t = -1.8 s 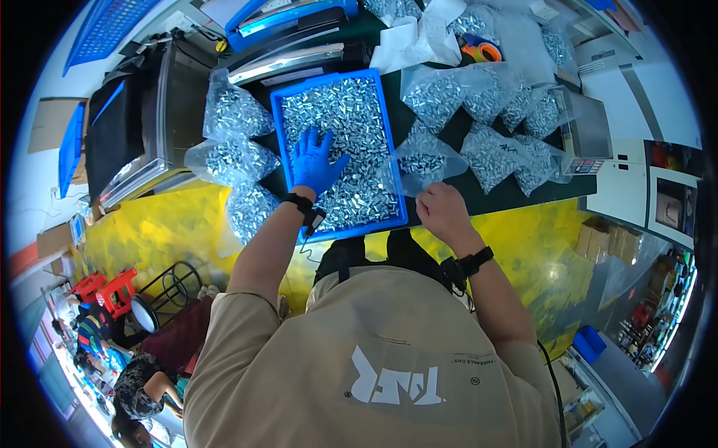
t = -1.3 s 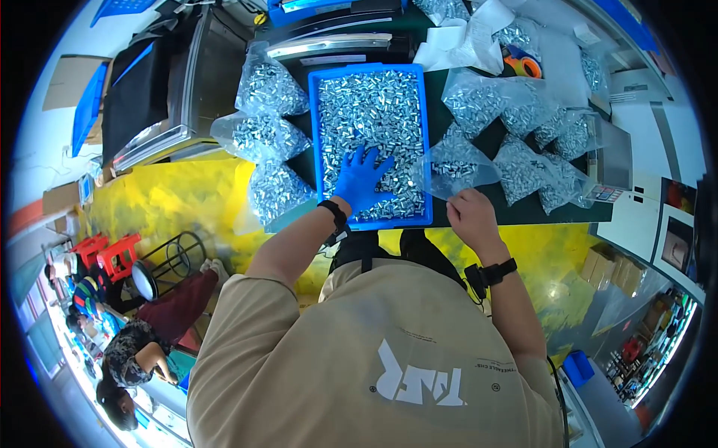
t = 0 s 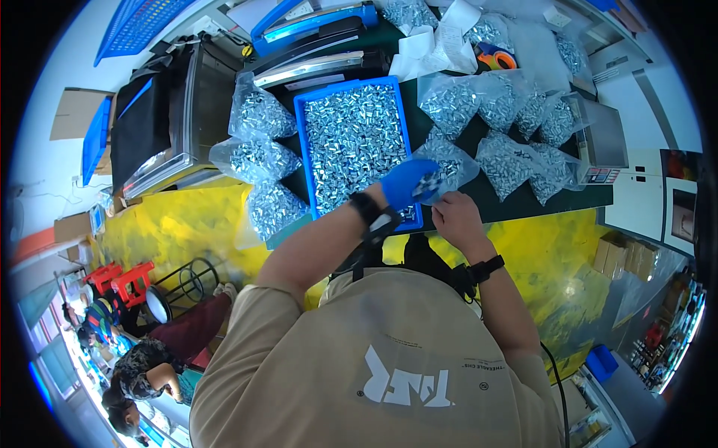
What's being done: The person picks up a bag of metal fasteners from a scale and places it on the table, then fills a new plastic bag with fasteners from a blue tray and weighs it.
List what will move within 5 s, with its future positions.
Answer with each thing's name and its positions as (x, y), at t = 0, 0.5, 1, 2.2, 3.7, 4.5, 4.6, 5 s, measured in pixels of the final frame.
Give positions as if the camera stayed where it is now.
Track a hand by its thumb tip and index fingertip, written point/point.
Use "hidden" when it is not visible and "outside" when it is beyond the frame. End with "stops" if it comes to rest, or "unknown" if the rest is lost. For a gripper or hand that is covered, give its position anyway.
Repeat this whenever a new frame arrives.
left hand: (429, 170)/(434, 172) (359, 139)/(353, 129) (380, 163)/(371, 142) (360, 158)/(362, 156) (371, 185)/(347, 164) (372, 186)/(363, 160) (371, 186)/(364, 162) (361, 180)/(362, 163)

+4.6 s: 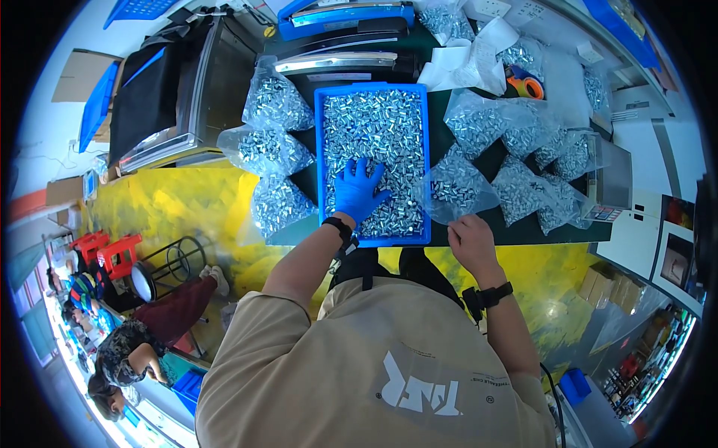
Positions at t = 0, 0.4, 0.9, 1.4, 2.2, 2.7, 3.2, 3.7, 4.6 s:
left hand: (385, 193)/(382, 168) (376, 185)/(379, 167) (380, 167)/(384, 164) (468, 191)/(469, 192) (410, 177)/(414, 153) (397, 192)/(403, 168) (387, 160)/(388, 147) (424, 189)/(431, 190) (414, 117)/(418, 102)

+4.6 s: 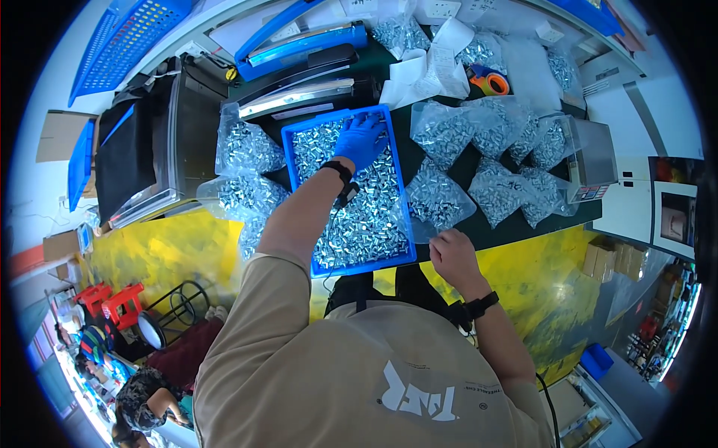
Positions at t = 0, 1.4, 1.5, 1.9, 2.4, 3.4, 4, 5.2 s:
left hand: (383, 138)/(384, 122) (361, 174)/(362, 161) (360, 171)/(360, 160) (375, 201)/(378, 206) (434, 214)/(431, 208) (398, 170)/(397, 168) (358, 203)/(339, 183) (374, 203)/(364, 174)
right hand: (434, 247)/(435, 246) (434, 248)/(435, 246) (433, 248)/(434, 246) (431, 247)/(432, 246) (430, 247)/(432, 246) (441, 248)/(443, 246) (447, 247)/(445, 242) (450, 246)/(451, 234)

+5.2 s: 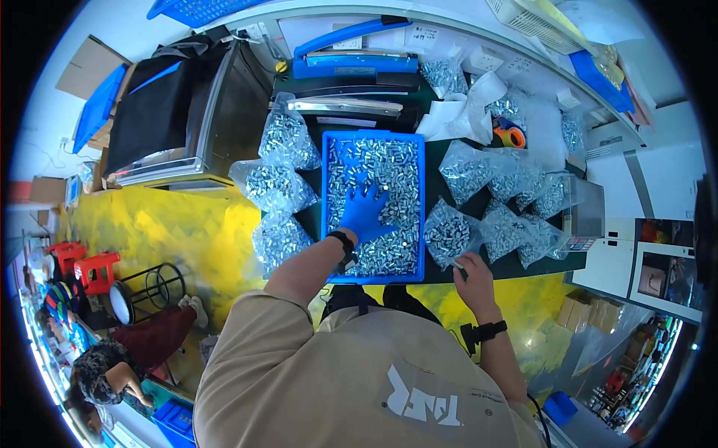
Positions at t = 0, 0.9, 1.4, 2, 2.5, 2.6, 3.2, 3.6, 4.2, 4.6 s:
left hand: (391, 222)/(386, 194) (374, 209)/(379, 193) (394, 201)/(393, 194) (463, 231)/(461, 230) (342, 238)/(339, 225) (343, 240)/(340, 225) (382, 232)/(378, 201) (377, 241)/(380, 209) (378, 226)/(383, 203) (374, 217)/(379, 202)
right hand: (457, 271)/(459, 261) (454, 270)/(455, 266) (452, 269)/(452, 265) (451, 273)/(451, 268) (465, 266)/(465, 258) (465, 266)/(466, 257) (530, 272)/(531, 266) (600, 337)/(604, 333) (547, 311)/(550, 305) (528, 298)/(530, 293)

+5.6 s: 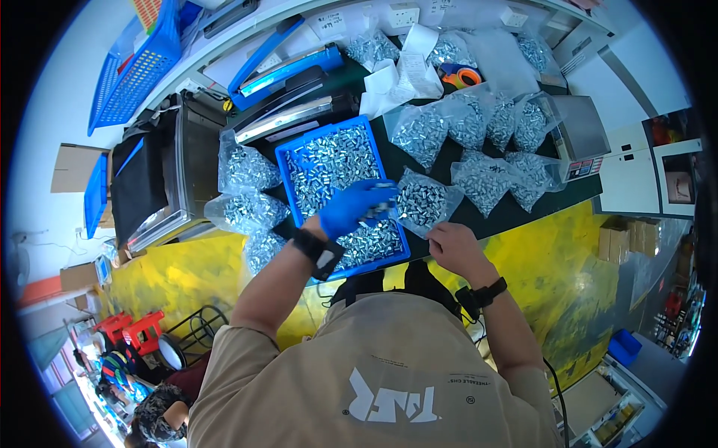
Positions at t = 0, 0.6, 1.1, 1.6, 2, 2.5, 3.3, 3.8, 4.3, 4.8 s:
left hand: (391, 194)/(396, 193) (364, 173)/(364, 166) (374, 185)/(370, 165) (367, 222)/(366, 198) (364, 215)/(364, 196) (355, 197)/(352, 186) (422, 203)/(421, 194) (351, 224)/(327, 196) (357, 218)/(345, 197) (344, 197)/(340, 192)

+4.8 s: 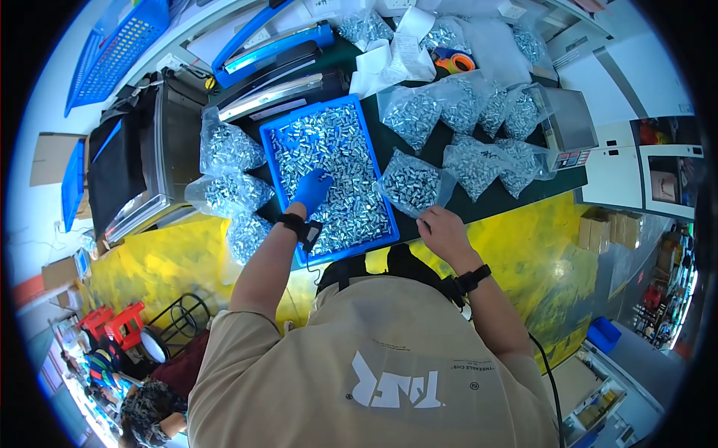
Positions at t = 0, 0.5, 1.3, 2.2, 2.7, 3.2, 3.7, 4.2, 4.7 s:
clear plastic bag of metal fasteners: (413, 185) (430, 186) (595, 166) (582, 112) (581, 125) stops
handful of metal fasteners: (322, 178) (318, 183) (317, 203) (348, 231) (339, 211) (326, 200) (481, 141) (584, 114) hidden
left hand: (330, 177)/(326, 172) (331, 183)/(332, 182) (316, 190)/(316, 189) (337, 212)/(342, 221) (328, 191)/(331, 201) (320, 184)/(324, 182) (487, 138)/(486, 124) (591, 112)/(588, 114) (422, 118)/(427, 119)
right hand: (421, 222)/(424, 222) (450, 208)/(459, 215) (617, 158)/(616, 168) (583, 135)/(585, 140) (593, 142)/(593, 136) (601, 141)/(602, 125) (586, 153)/(586, 142) (587, 152)/(589, 138) (603, 153)/(607, 141)

